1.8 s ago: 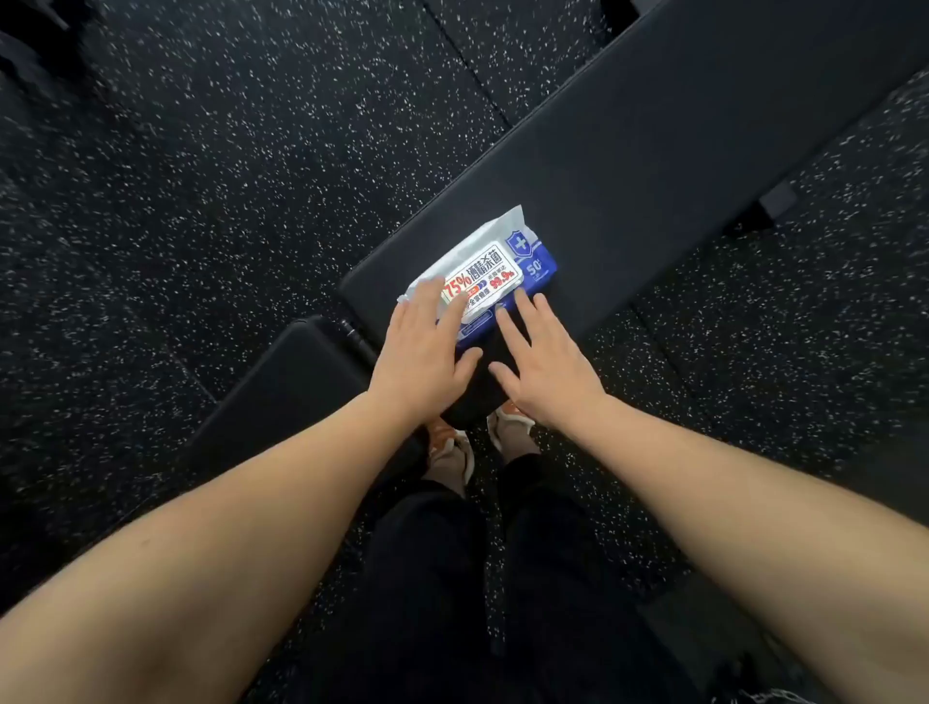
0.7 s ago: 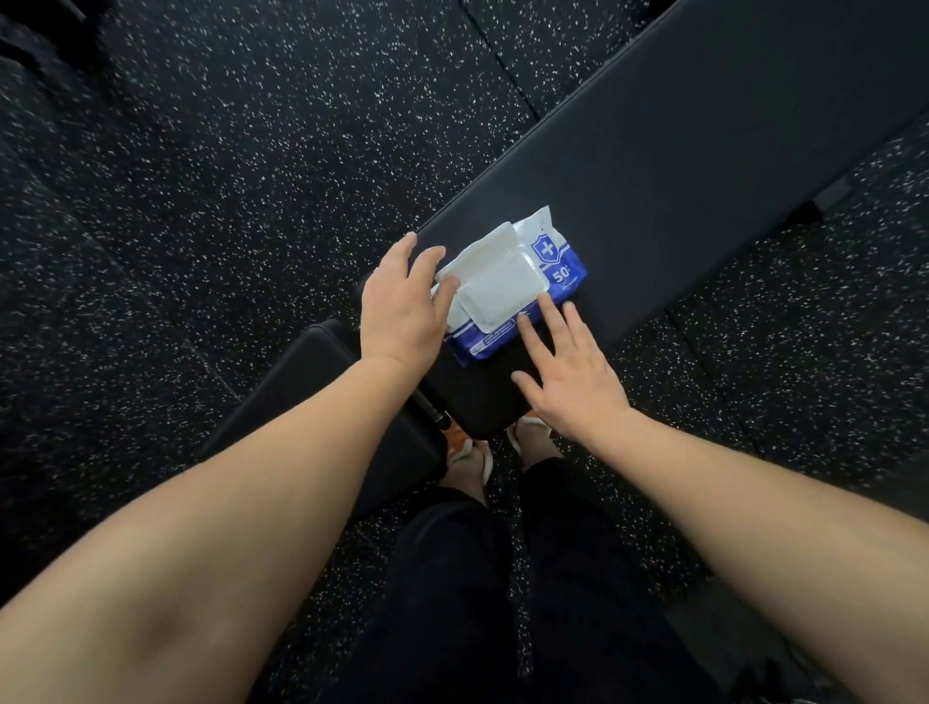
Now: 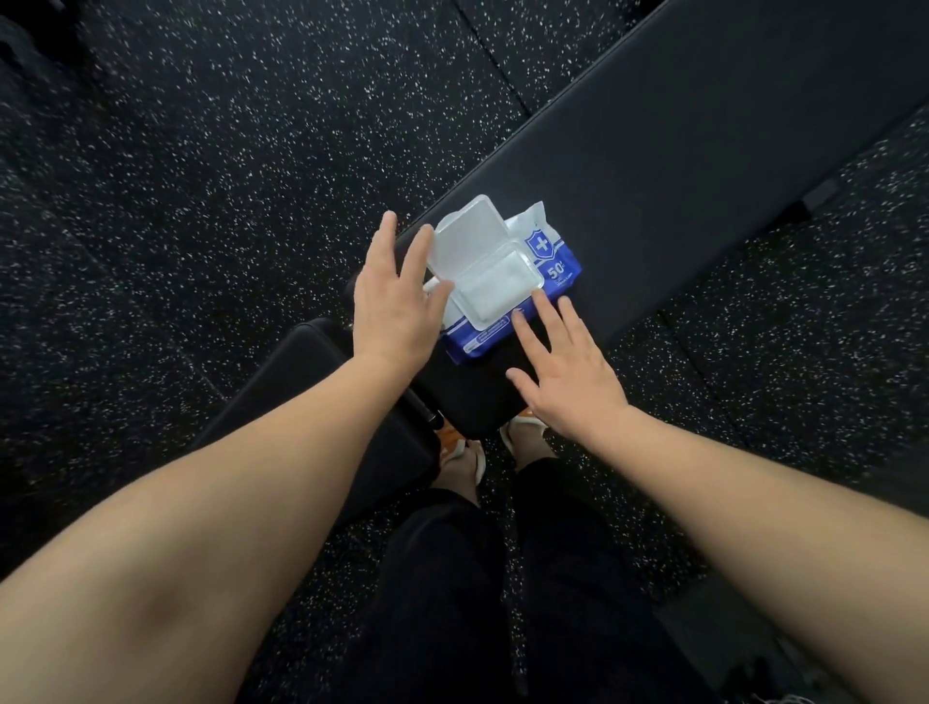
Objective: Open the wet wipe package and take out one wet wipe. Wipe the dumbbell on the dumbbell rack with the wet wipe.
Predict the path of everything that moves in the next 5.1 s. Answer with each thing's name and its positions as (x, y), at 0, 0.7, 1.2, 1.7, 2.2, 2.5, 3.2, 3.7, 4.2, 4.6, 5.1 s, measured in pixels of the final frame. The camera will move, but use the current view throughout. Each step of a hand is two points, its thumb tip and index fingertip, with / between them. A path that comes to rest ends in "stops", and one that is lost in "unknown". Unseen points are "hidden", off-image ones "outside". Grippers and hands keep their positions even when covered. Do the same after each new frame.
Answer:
white wet wipe: hidden hidden (490, 290) (491, 296) (505, 379) (417, 411) outside outside outside outside outside
left hand: (444, 281)/(422, 234) (483, 351)/(449, 288) (483, 347)/(448, 287) (484, 348)/(444, 289) (466, 380)/(419, 308) (422, 453)/(356, 375) outside outside outside outside outside
right hand: (513, 368)/(524, 310) (516, 344)/(526, 308) (509, 307)/(514, 301) (505, 315)/(516, 316) (503, 338)/(508, 340) (436, 445)/(462, 426) outside outside outside outside outside

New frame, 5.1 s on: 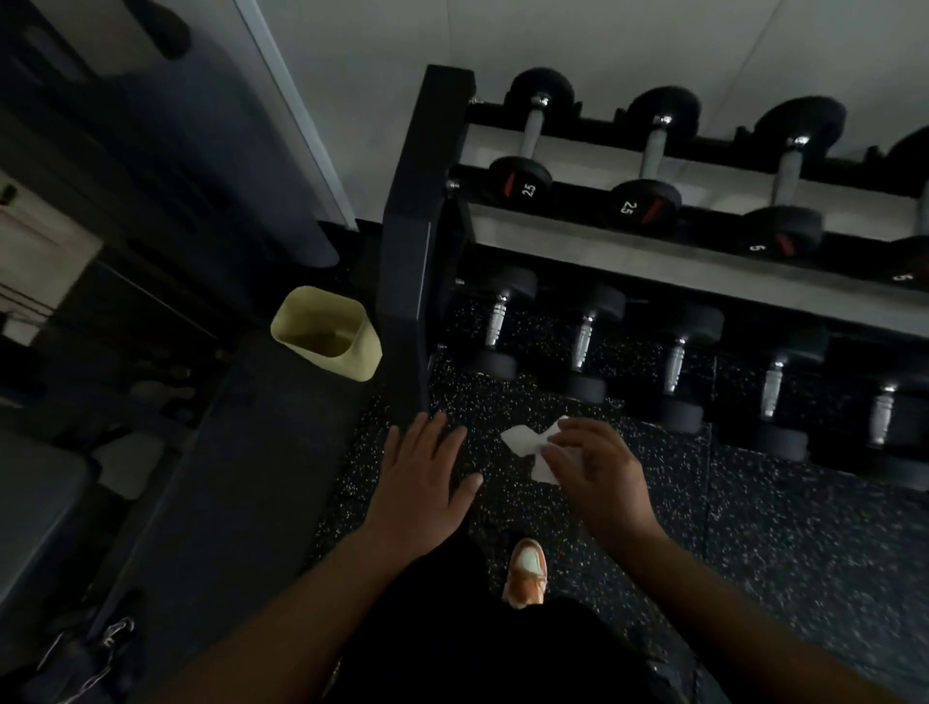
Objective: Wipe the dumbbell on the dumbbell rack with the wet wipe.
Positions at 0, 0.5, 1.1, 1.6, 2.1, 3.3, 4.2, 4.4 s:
white wet wipe: (536, 446) (491, 289) (519, 184) (527, 145) (515, 139) (521, 143) (523, 144) (530, 130)
left hand: (476, 473)/(459, 426) (444, 287)/(439, 263) (469, 184)/(460, 175) (477, 154)/(471, 148) (480, 162)/(478, 158) stops
right hand: (546, 451)/(547, 443) (491, 297)/(495, 293) (519, 187)/(521, 185) (529, 146)/(530, 145) (512, 138)/(516, 139) (517, 142)/(518, 138) (515, 147)/(523, 134) (518, 133)/(527, 119)

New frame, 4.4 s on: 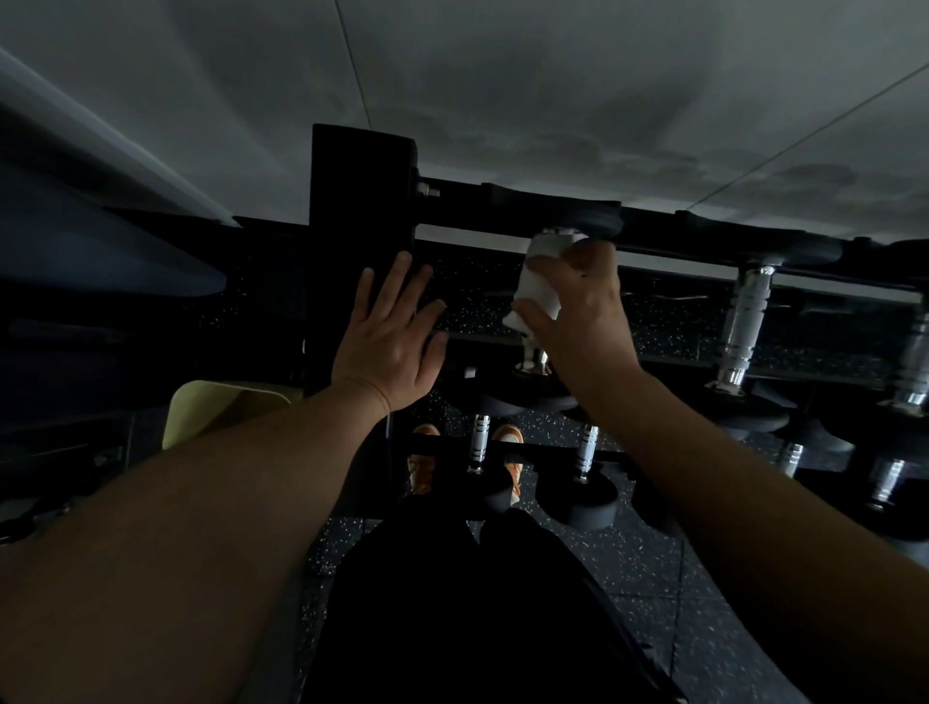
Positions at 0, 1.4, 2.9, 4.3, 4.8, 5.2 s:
white wet wipe: (539, 283) (531, 284) (662, 391) (747, 318) (735, 332) (723, 363)
left hand: (442, 329)/(436, 303) (442, 329)/(434, 305) (592, 373)/(581, 314) (652, 352)/(601, 311) stops
right hand: (521, 302)/(533, 265) (523, 312)/(545, 265) (686, 395)/(683, 358) (735, 355)/(729, 344) (734, 364)/(730, 356) (727, 389)/(722, 380)

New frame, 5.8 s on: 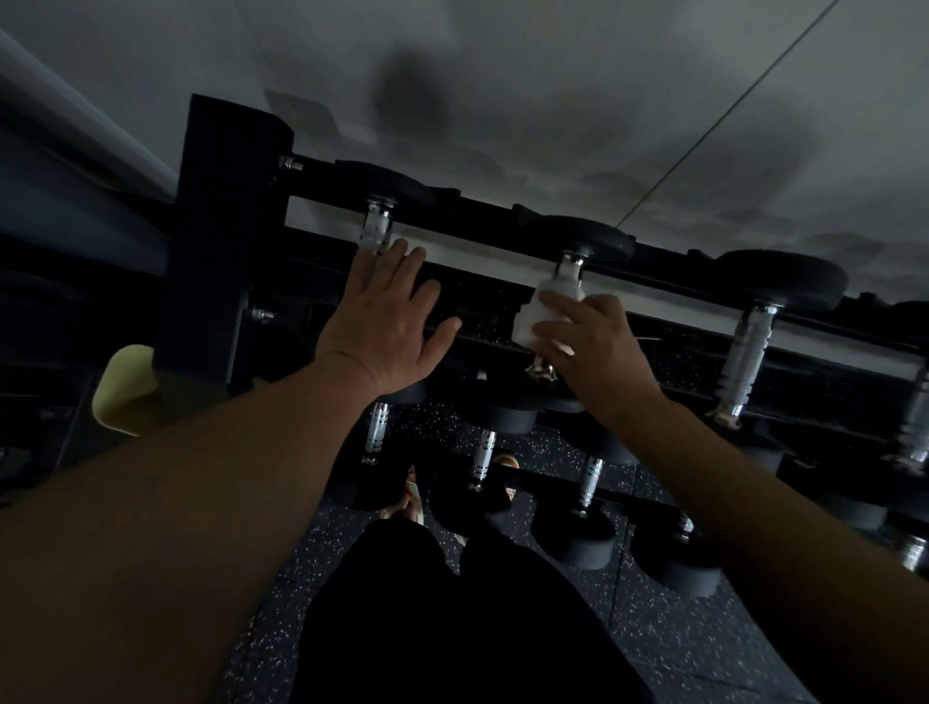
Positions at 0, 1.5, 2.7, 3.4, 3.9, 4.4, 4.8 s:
white wet wipe: (543, 312) (542, 360) (783, 404) (737, 359) (734, 361) (723, 353) (744, 333)
left hand: (453, 318)/(426, 288) (454, 324)/(435, 304) (666, 375)/(624, 340) (657, 375)/(613, 358) stops
right hand: (541, 349)/(541, 341) (551, 384)/(549, 381) (795, 422)/(788, 412) (744, 380)/(739, 378) (736, 391)/(728, 384) (724, 390)/(717, 370) (747, 352)/(749, 319)

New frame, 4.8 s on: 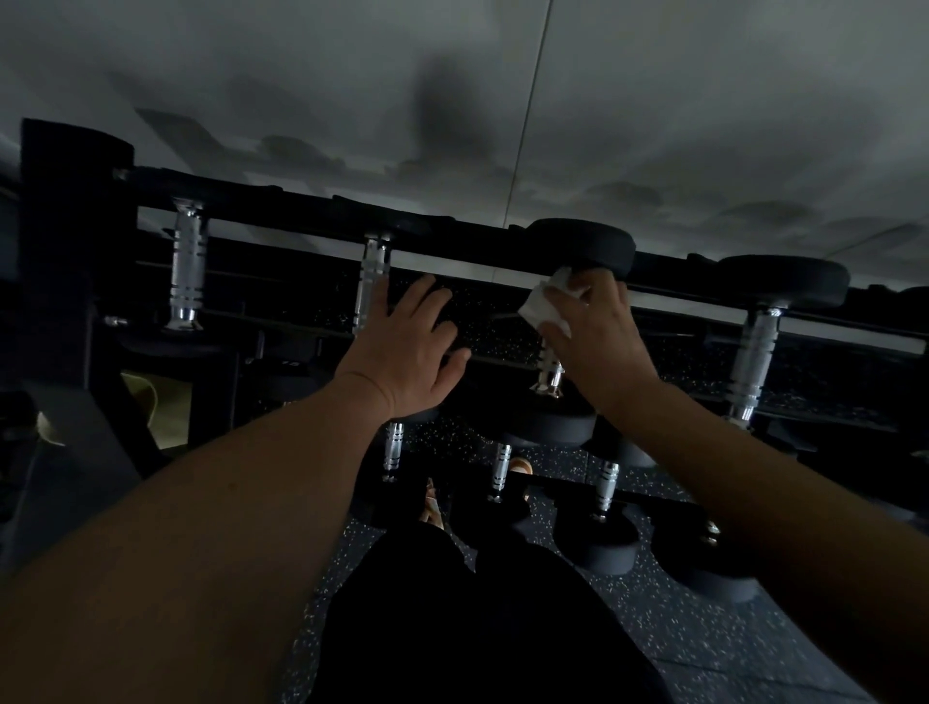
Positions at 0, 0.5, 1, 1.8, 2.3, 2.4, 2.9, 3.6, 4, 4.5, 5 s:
white wet wipe: (546, 302) (544, 327) (538, 348) (662, 404) (800, 395) (809, 387) (770, 372) (747, 350) (741, 365) (741, 371) (746, 352)
left hand: (462, 350)/(438, 339) (462, 350)/(437, 341) (464, 350)/(439, 341) (603, 393)/(586, 353) (675, 394)/(635, 364) (676, 392)/(634, 362) (683, 392)/(634, 358) (687, 397)/(640, 366) stops
right hand: (547, 321)/(552, 288) (544, 343)/(546, 325) (547, 368)/(548, 368) (665, 436)/(669, 434) (811, 428)/(806, 425) (822, 421)/(820, 418) (789, 395)/(784, 395) (745, 372)/(748, 364) (740, 392)/(748, 374) (735, 399)/(741, 374) (748, 377)/(754, 348)

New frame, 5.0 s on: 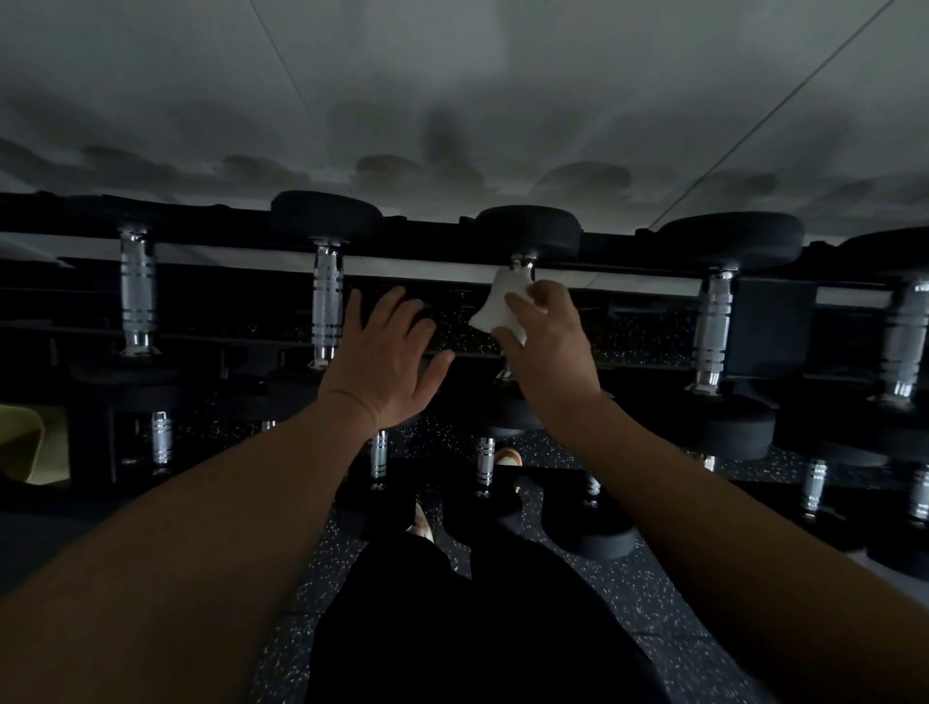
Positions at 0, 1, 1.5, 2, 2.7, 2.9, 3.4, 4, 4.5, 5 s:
white wet wipe: (501, 303) (504, 292) (497, 320) (500, 323) (578, 358) (618, 364) (733, 367) (704, 348) (703, 361) (693, 367)
left hand: (445, 351)/(422, 332) (446, 352)/(423, 337) (446, 352)/(424, 339) (449, 353)/(431, 340) (524, 370)/(510, 343) (568, 370)/(544, 342) (631, 366)/(593, 346) (620, 365)/(575, 347) stops
right hand: (502, 327)/(511, 299) (460, 343)/(500, 284) (495, 346)/(499, 298) (509, 348)/(507, 346) (589, 392)/(590, 390) (631, 397)/(628, 392) (751, 400)/(742, 398) (711, 377)/(708, 372) (720, 349)/(712, 346) (707, 366)/(704, 356)

